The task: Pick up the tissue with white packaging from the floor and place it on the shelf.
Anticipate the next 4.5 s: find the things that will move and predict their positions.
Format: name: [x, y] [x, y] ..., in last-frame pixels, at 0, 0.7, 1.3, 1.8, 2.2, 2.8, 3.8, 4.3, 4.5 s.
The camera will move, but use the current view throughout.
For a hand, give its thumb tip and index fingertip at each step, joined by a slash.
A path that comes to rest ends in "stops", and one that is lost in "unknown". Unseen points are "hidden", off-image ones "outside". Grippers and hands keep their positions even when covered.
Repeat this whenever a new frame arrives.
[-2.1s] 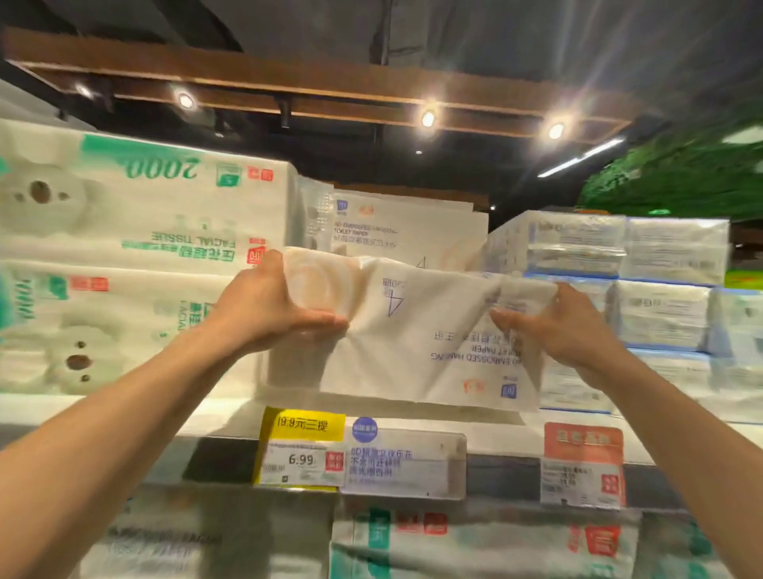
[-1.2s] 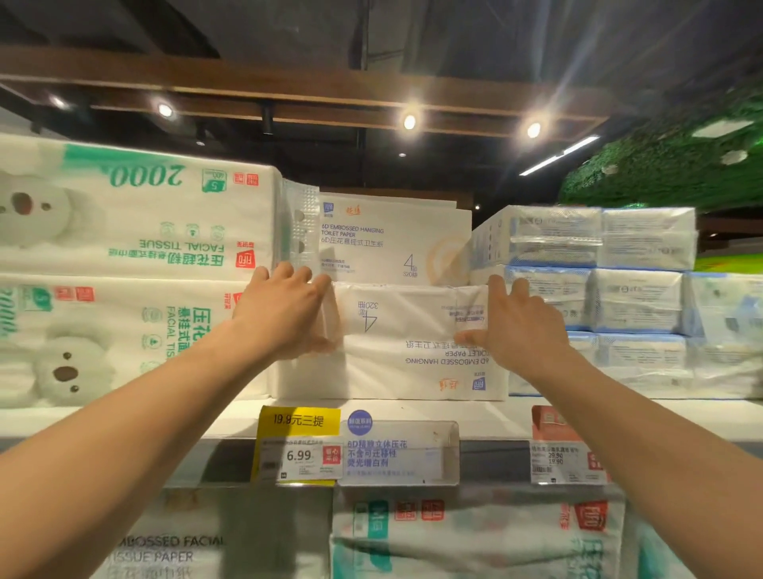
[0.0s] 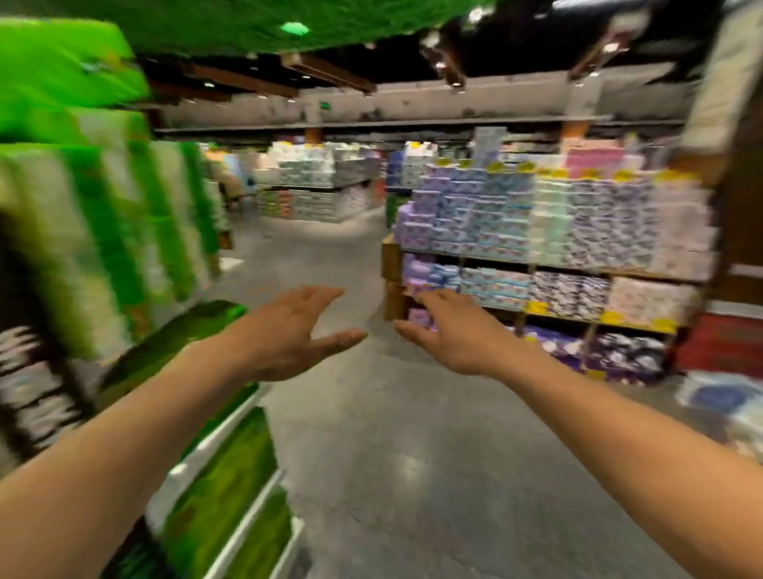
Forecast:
left hand: [371, 328]/[349, 284] [698, 298]/[697, 279] outside outside outside outside outside outside outside
right hand: [389, 320]/[412, 305] [729, 308]/[762, 310] outside outside outside outside outside outside outside

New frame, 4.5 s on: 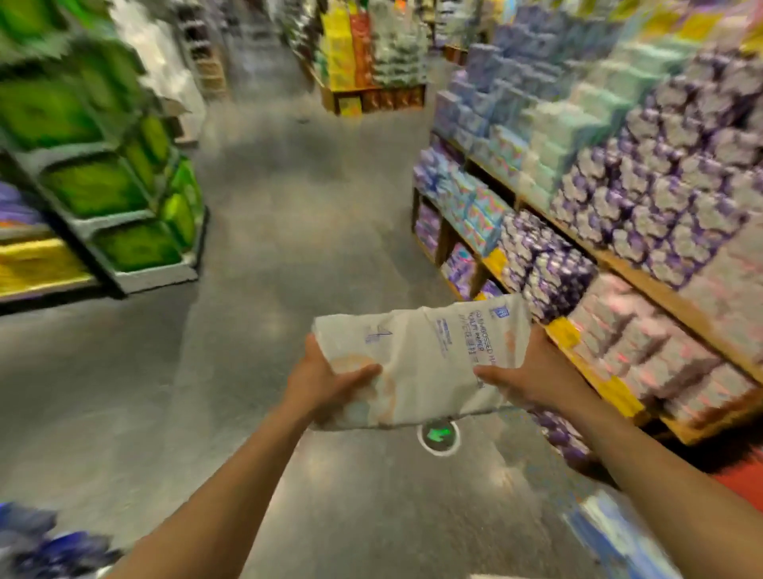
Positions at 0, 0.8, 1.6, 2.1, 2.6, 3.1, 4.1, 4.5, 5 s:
white toilet paper pack: [420, 363] outside outside outside outside outside outside outside outside
left hand: [378, 364]/[326, 332] outside outside outside outside outside outside outside outside
right hand: [470, 372]/[507, 337] outside/[20, 117] outside outside outside outside outside outside outside

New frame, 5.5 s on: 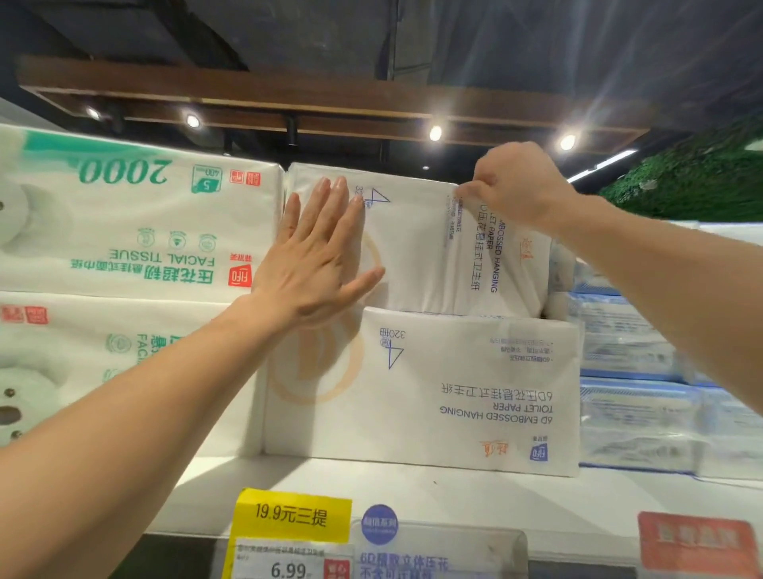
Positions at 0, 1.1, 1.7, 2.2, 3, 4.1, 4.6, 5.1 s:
left hand: [379, 264]/[356, 189] [372, 246]/[350, 180] [414, 288]/[400, 206] unknown
right hand: [458, 186]/[492, 200] [447, 239]/[491, 213] [505, 248]/[526, 164] outside unknown

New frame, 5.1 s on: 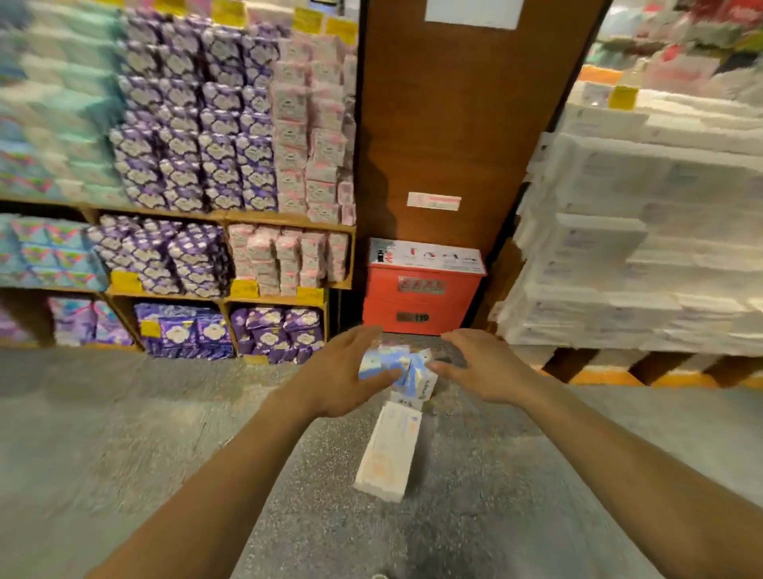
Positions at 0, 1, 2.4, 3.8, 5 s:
white toilet paper pack: [391, 448] [391, 448] [363, 367] hidden hidden
left hand: [397, 369]/[379, 323] [405, 369]/[373, 369] [349, 396]/[318, 431] unknown
right hand: [427, 363]/[443, 337] [420, 347]/[414, 335] [370, 324]/[358, 319] unknown

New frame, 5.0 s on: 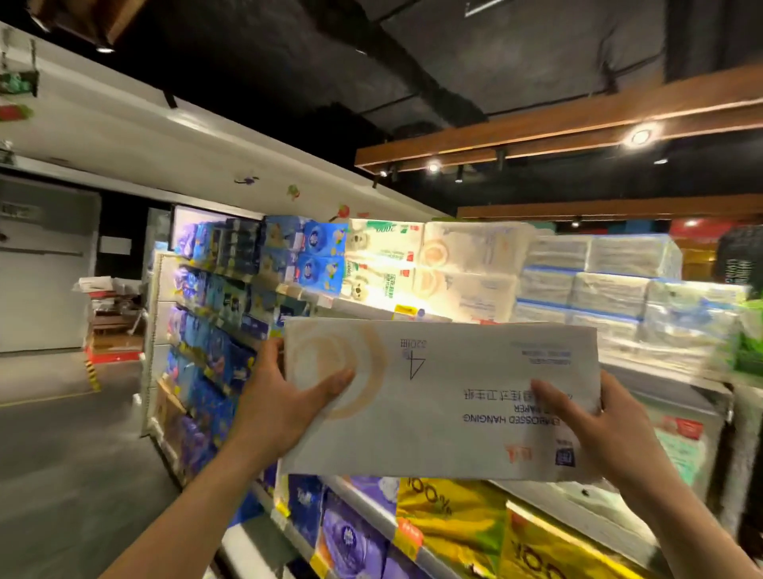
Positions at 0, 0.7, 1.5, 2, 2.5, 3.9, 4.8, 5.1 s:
white toilet paper pack: [440, 400] [454, 272] [464, 301] [458, 299] [446, 294] stops
left hand: [349, 376]/[305, 345] [393, 256]/[384, 247] [418, 285]/[414, 273] [409, 279]/[407, 256] [440, 310]/[461, 282] unknown
right hand: [535, 390]/[544, 376] [478, 262]/[491, 261] [464, 294]/[501, 284] [465, 292]/[509, 269] [467, 315]/[526, 306] unknown

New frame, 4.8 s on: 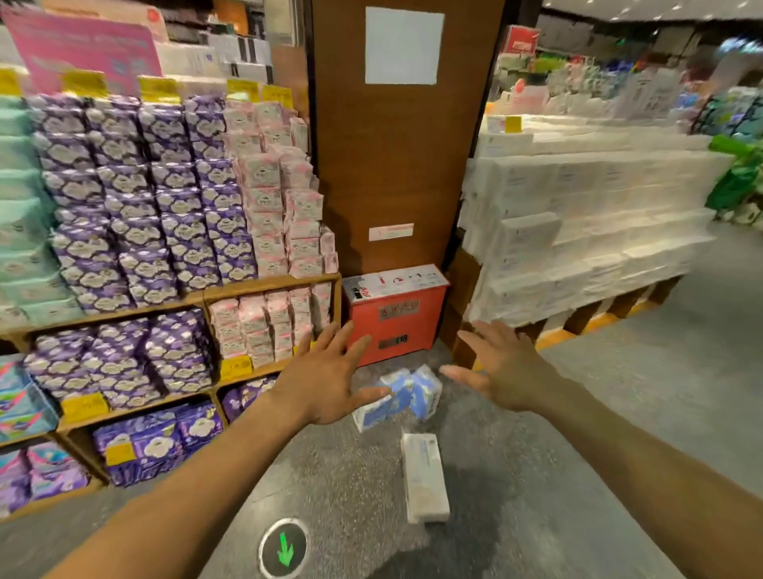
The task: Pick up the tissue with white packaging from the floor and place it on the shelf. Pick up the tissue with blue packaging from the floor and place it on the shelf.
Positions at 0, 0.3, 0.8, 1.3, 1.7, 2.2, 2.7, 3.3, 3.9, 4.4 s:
white toilet paper pack: [424, 476] [424, 476] [424, 476] [424, 476] [421, 467] [414, 473] [399, 462] outside hidden hidden
left hand: [386, 387]/[370, 328] [402, 317]/[363, 295] [455, 350]/[412, 354] [434, 428]/[409, 439] [425, 477]/[407, 496] [424, 485]/[408, 514] [434, 473]/[420, 516] unknown
right hand: [442, 364]/[460, 326] [422, 293]/[414, 271] [451, 306]/[424, 290] [427, 396]/[408, 384] [423, 439]/[400, 420] [418, 452]/[401, 436] [403, 428]/[377, 412] [394, 513]/[265, 449] unknown

